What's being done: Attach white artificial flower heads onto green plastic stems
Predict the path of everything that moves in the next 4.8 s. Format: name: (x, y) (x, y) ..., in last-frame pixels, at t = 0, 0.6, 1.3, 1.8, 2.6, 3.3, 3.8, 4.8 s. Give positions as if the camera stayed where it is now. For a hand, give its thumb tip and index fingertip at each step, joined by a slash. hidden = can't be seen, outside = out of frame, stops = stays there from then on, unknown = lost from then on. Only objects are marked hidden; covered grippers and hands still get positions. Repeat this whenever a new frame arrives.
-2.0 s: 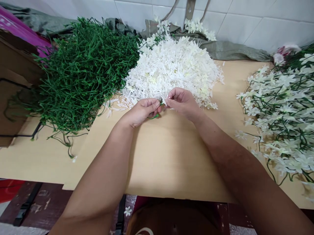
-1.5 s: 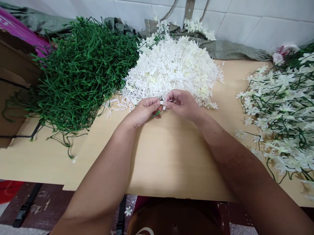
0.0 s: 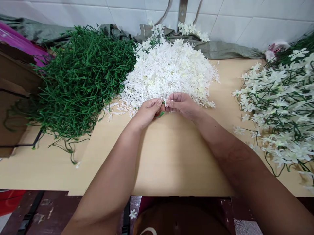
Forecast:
forked green plastic stem: (161, 113) (164, 113) (165, 111) (170, 106) (176, 132) (163, 142) stops
white artificial flower head: (165, 103) (165, 104) (166, 106) (176, 105) (183, 137) (177, 150) stops
white artificial flower head: hidden hidden hidden hidden hidden hidden (128, 87) (168, 103)
left hand: (169, 100)/(162, 110) (170, 100)/(162, 111) (165, 105)/(162, 112) (171, 97)/(167, 104) (179, 137)/(174, 137) (167, 110)/(169, 106) (168, 105)/(170, 105) (170, 105)/(164, 109)
right hand: (163, 103)/(167, 104) (161, 107)/(167, 104) (164, 111)/(170, 106) (172, 100)/(179, 97) (177, 115)/(174, 117) (138, 93)/(131, 96) (129, 87)/(125, 89) (174, 101)/(173, 104)

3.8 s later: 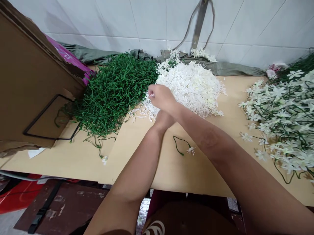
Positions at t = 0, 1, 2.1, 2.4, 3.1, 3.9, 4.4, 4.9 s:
white artificial flower head: (152, 95) (183, 110) stops
left hand: (182, 111)/(183, 111) (184, 111)/(180, 114) (186, 115)/(182, 116) (187, 114)/(181, 116) (188, 111)/(184, 113) (189, 107)/(181, 109) (190, 110)/(181, 109) (189, 110)/(181, 109)
right hand: (152, 96)/(149, 97) (188, 108)/(187, 110) (189, 111)/(186, 112) (187, 111)/(185, 113) (185, 110)/(187, 104) (182, 109)/(187, 108) (181, 111)/(185, 111) (179, 111)/(187, 108)

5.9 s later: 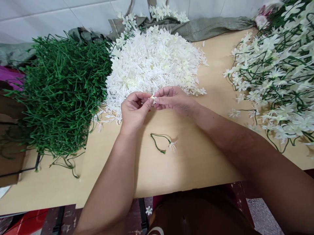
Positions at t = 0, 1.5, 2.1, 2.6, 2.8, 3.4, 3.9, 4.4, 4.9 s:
left hand: (156, 98)/(149, 97) (158, 102)/(152, 100) (158, 102)/(152, 100) (158, 102)/(153, 101) (156, 102)/(153, 103) (151, 103)/(154, 104) (150, 102)/(153, 103) (157, 101)/(150, 98) (155, 99)/(153, 98)

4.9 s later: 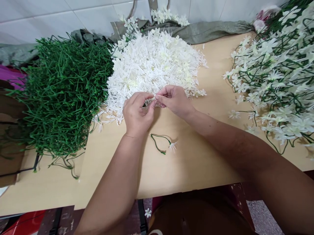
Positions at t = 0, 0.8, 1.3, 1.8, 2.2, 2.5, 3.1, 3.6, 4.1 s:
white artificial flower head: (154, 98) (154, 100) (152, 99) (150, 97) (153, 97) (154, 99) (155, 100) (136, 92) (149, 96)
left hand: (156, 100)/(154, 99) (153, 97)/(152, 100) (148, 97)/(146, 102) (149, 91)/(145, 98) (152, 97)/(150, 99) (153, 98)/(150, 100) (151, 101)/(150, 103) (132, 85)/(128, 90) (151, 91)/(146, 97)
right hand: (152, 98)/(157, 99) (155, 97)/(159, 102) (155, 97)/(158, 100) (147, 100)/(154, 97) (150, 100)/(156, 97) (155, 98)/(156, 99) (157, 101)/(161, 101) (156, 95)/(159, 95) (146, 103)/(151, 92)

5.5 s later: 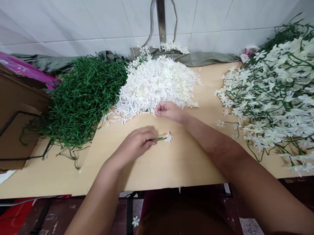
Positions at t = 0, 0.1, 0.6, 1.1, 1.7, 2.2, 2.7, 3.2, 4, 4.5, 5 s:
forked green plastic stem: (156, 139) (158, 137) (153, 109) (152, 109) (152, 110) (152, 111) (151, 115) (151, 112) (152, 115) (153, 112) outside
white artificial flower head: (169, 137) (171, 141) (154, 115) (155, 118) (154, 117) (154, 117) (155, 120) (154, 118) (155, 122) (157, 119) outside
white artificial flower head: (155, 112) (156, 110) (158, 104) (157, 106) (155, 109) (154, 109) (154, 111) (154, 109) (154, 114) (158, 112) outside
left hand: (153, 140)/(156, 145) (157, 135)/(157, 139) (157, 112)/(158, 111) (156, 107)/(154, 115) (158, 108)/(152, 116) (156, 109)/(150, 117) (156, 112)/(152, 120) (156, 110)/(151, 118) (158, 112)/(150, 121) (153, 108)/(150, 119) (156, 109)/(155, 116)
right hand: (153, 116)/(156, 113) (153, 113)/(158, 110) (158, 106)/(162, 105) (156, 105)/(160, 106) (154, 109)/(159, 108) (152, 111)/(159, 110) (151, 117)/(158, 113) (151, 114)/(156, 113) (152, 120)/(159, 115) (157, 114)/(161, 111) outside

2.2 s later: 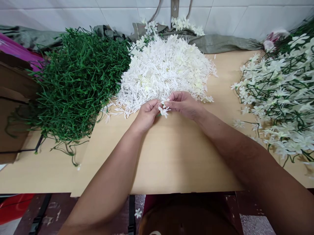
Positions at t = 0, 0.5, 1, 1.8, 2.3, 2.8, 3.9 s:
right hand: (164, 105)/(170, 104) (161, 112)/(168, 107) (162, 109)/(166, 107) (162, 115)/(169, 110) (168, 108)/(174, 105) unknown

